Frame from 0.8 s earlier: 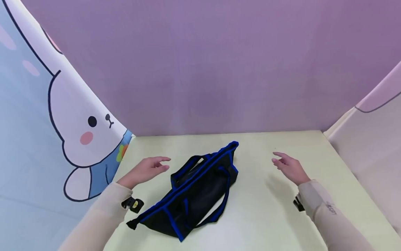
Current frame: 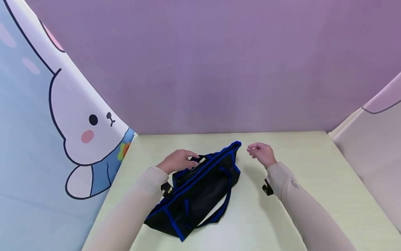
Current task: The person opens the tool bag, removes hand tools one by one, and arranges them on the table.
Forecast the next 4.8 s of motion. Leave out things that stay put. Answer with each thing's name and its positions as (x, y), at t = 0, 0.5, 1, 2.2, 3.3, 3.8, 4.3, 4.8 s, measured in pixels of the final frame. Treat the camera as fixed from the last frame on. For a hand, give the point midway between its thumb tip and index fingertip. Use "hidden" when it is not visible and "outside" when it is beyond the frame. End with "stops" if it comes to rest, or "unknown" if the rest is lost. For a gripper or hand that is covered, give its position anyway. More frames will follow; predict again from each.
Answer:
left hand: (197, 161) (204, 168) (201, 171) (203, 172) (206, 165) (197, 177) (198, 174) (184, 187)
right hand: (247, 149) (236, 146) (233, 148) (237, 153) (226, 156) (216, 163) (204, 174) (200, 178)

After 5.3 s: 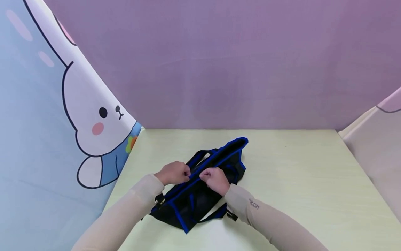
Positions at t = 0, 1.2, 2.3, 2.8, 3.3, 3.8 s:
left hand: (186, 181) (166, 195) (171, 186) (191, 171) (202, 168) (198, 164)
right hand: (199, 177) (174, 197) (168, 201) (197, 183) (203, 181) (205, 180)

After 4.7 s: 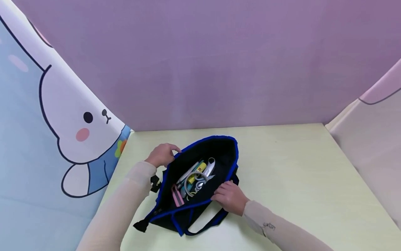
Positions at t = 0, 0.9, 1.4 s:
right hand: (211, 201) (199, 180) (194, 170)

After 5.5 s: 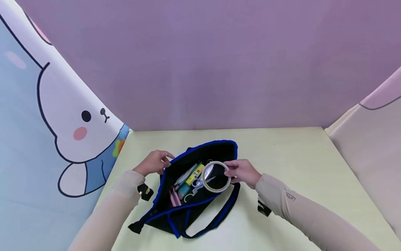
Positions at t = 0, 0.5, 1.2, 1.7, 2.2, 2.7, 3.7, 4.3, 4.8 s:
roll of white tape: (216, 176) (236, 176) (257, 170) (265, 166) (262, 170) (260, 173) (259, 176) stops
right hand: (222, 168) (242, 169) (264, 166) (273, 164) (269, 169) (269, 172) stops

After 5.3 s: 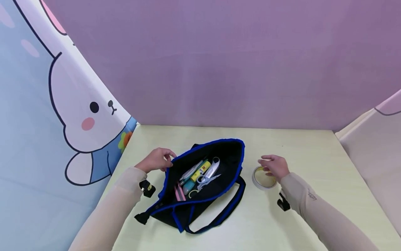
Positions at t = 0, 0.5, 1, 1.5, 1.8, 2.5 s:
right hand: (259, 160) (233, 155) (207, 158) (195, 164) (192, 167) (190, 169)

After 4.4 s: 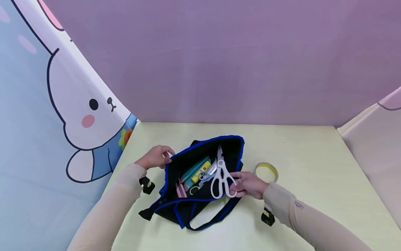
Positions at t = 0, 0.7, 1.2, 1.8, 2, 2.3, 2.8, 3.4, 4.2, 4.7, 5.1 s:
large white-handled scissors: (222, 174) (240, 176) (261, 175) (288, 172) (293, 172) (296, 171) (291, 177) (287, 179) stops
right hand: (229, 182) (251, 186) (272, 186) (298, 183) (302, 183) (304, 183) (300, 189) (297, 190) unknown

